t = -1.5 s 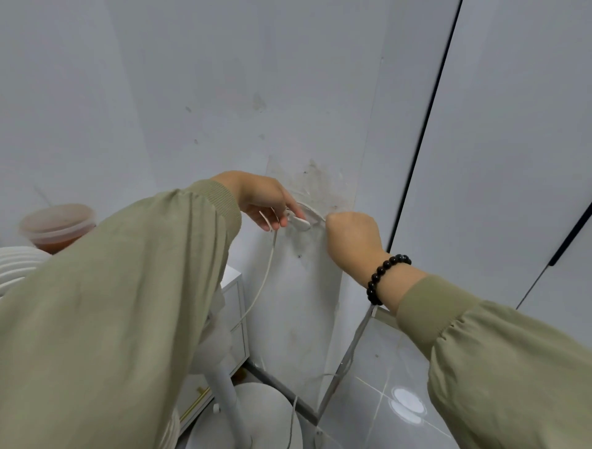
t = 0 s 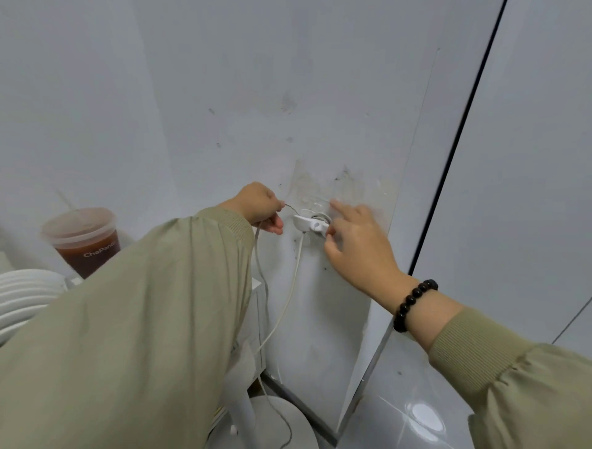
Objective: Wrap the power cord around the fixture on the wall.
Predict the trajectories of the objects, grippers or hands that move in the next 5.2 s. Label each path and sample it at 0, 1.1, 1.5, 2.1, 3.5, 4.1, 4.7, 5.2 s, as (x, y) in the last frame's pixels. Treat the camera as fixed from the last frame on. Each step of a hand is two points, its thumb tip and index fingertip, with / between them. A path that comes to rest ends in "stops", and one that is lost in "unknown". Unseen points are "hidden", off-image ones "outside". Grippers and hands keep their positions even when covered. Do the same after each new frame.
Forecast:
white power cord: (289, 206) (313, 217) (345, 158) (373, 138) (489, 198) (389, 202) (357, 220) (355, 228)
left hand: (283, 203)/(279, 212) (283, 194)/(300, 198) (322, 236)/(331, 227) (385, 66)/(392, 59) (452, 176)/(438, 183) (357, 203)/(351, 208) (329, 216)/(330, 216) (317, 228)/(337, 234)
right hand: (333, 235)/(332, 238) (325, 175)/(317, 178) (373, 124)/(359, 135) (371, 192)/(372, 198) (546, 170)/(519, 222) (412, 217)/(412, 239) (376, 223)/(372, 241) (391, 237)/(373, 242)

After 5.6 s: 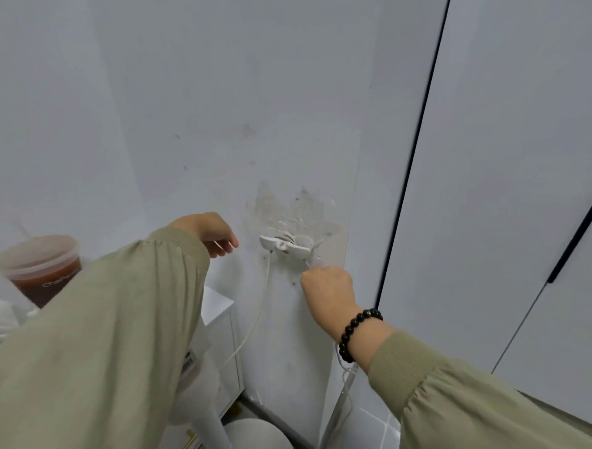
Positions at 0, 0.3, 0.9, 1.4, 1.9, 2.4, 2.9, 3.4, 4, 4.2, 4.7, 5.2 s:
white power cord: (306, 264) (277, 286) (255, 255) (258, 225) (254, 213) (273, 176) (320, 190) (398, 145) (449, 159) (424, 184) (344, 200) (300, 230)
left hand: (230, 242)/(235, 250) (237, 254)/(246, 262) (242, 258)/(243, 268) (247, 215)/(250, 228) (246, 212)/(260, 210) (251, 216)/(263, 210) (285, 176)/(281, 183) (346, 173)/(338, 194) (354, 183)/(339, 198) (364, 188)/(348, 206) (293, 223)/(290, 231) (279, 227)/(289, 224)
right hand: (328, 283)/(316, 294) (292, 279)/(284, 287) (283, 262)/(278, 261) (294, 260)/(298, 264) (248, 286)/(246, 265) (296, 160)/(288, 175) (372, 158)/(374, 163) (485, 98)/(500, 110) (574, 157)/(590, 169) (487, 209)/(493, 224) (390, 203)/(393, 223) (313, 231)/(316, 246)

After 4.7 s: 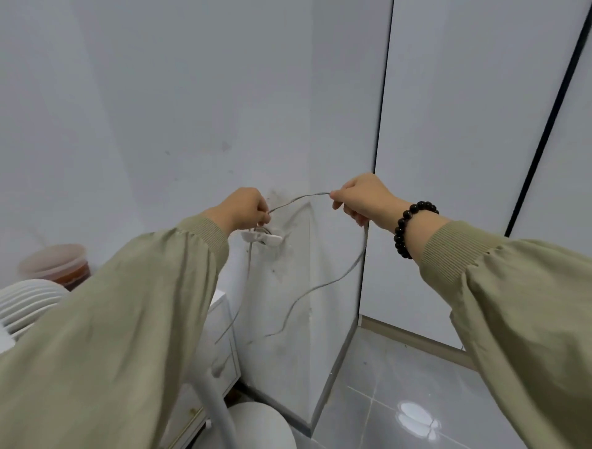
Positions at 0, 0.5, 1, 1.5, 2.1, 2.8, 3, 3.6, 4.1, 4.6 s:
white power cord: (302, 196) (271, 223) (246, 257) (273, 255) (243, 251) (238, 233) (239, 229) (236, 216) (240, 196) (260, 186)
left hand: (264, 218)/(263, 224) (255, 222)/(262, 219) (252, 239)/(271, 241) (224, 241)/(233, 247) (234, 261)/(232, 267) (234, 232)/(229, 242) (236, 227)/(233, 237) (226, 199)/(242, 220) (236, 213)/(246, 218) (253, 223)/(265, 209)
right hand: (334, 195)/(336, 210) (281, 223)/(284, 235) (296, 245)/(283, 250) (280, 265)/(281, 274) (260, 251)/(256, 249) (268, 253)/(270, 251) (270, 253)/(275, 255) (248, 270)/(236, 257) (255, 182)/(261, 199) (273, 168)/(284, 162)

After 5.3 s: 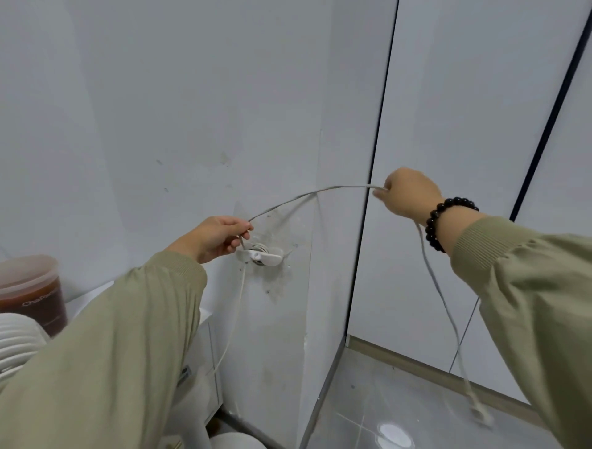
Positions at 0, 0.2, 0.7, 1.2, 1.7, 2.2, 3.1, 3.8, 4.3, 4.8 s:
white power cord: (291, 200) (285, 220) (259, 235) (262, 231) (262, 251) (255, 273) (233, 263) (238, 232) (245, 245) (247, 212)
left hand: (248, 227)/(252, 231) (253, 232)/(254, 234) (248, 246)/(247, 242) (255, 257)/(271, 254) (241, 261)/(258, 256) (203, 276)/(212, 281) (215, 262)/(218, 269) (224, 236)/(238, 230) (223, 231)/(243, 222) (244, 237)/(253, 230)
right hand: (379, 189)/(391, 201) (335, 233)/(343, 235) (270, 242)/(275, 253) (285, 214)/(279, 219) (296, 265)/(288, 269) (258, 270)/(253, 274) (257, 283)/(254, 295) (271, 264)/(262, 268) (240, 276)/(234, 283) (263, 188)/(277, 192)

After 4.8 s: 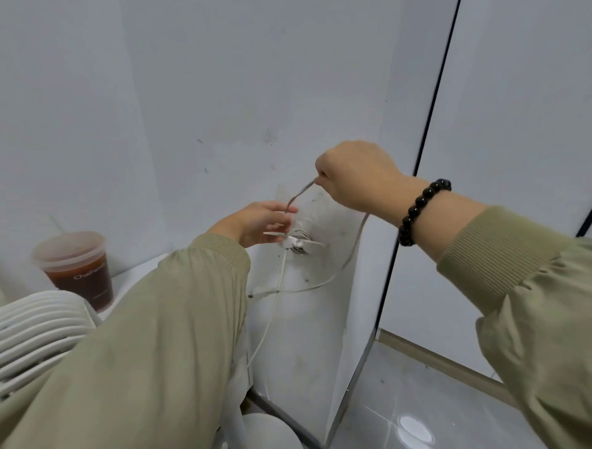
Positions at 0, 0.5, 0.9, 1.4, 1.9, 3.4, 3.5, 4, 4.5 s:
white power cord: (298, 194) (324, 202) (321, 217) (296, 210) (297, 218) (307, 236) (305, 235) (289, 256) (274, 240)
left hand: (289, 221)/(298, 215) (294, 229)/(294, 231) (298, 231)/(298, 231) (272, 230)/(289, 228) (284, 229)/(293, 230) (272, 233)/(280, 238) (251, 235)/(261, 247) (258, 269)/(263, 273) (268, 239)/(257, 244)
right hand: (317, 167)/(331, 173) (417, 146)/(412, 156) (354, 229)/(367, 228) (315, 193)/(317, 201) (313, 201)/(304, 201) (328, 264)/(330, 280) (316, 267)/(310, 278) (298, 258)/(293, 255) (313, 241)/(311, 244)

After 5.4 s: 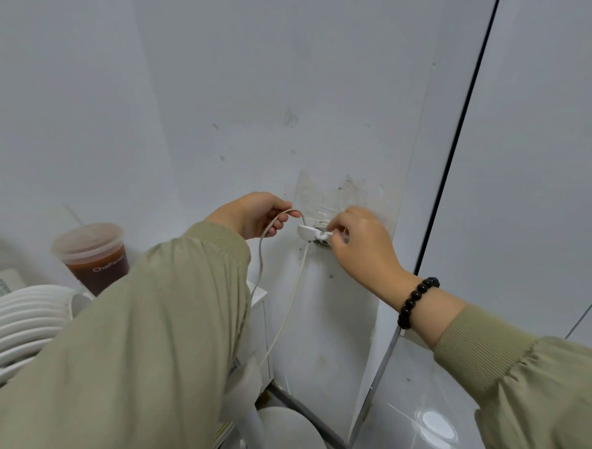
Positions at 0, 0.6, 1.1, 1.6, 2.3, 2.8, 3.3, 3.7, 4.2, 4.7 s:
white power cord: (294, 210) (290, 208) (302, 198) (313, 174) (323, 202) (322, 198) (338, 213) (334, 229) (320, 262) (299, 250)
left hand: (289, 207)/(299, 219) (266, 201)/(270, 217) (273, 182)/(278, 208) (272, 185)/(278, 216) (288, 197)/(292, 212) (318, 245)/(339, 235) (311, 255)/(340, 237) (304, 246)/(329, 242) (272, 251)/(281, 261) (282, 248)/(278, 256)
right hand: (336, 227)/(328, 228) (310, 214)/(319, 229) (323, 197)/(326, 214) (336, 171)/(347, 192) (348, 155)/(343, 140) (339, 185)/(343, 192) (386, 201)/(376, 209) (372, 253)/(365, 262) (327, 259)/(319, 260) (320, 250)/(307, 248)

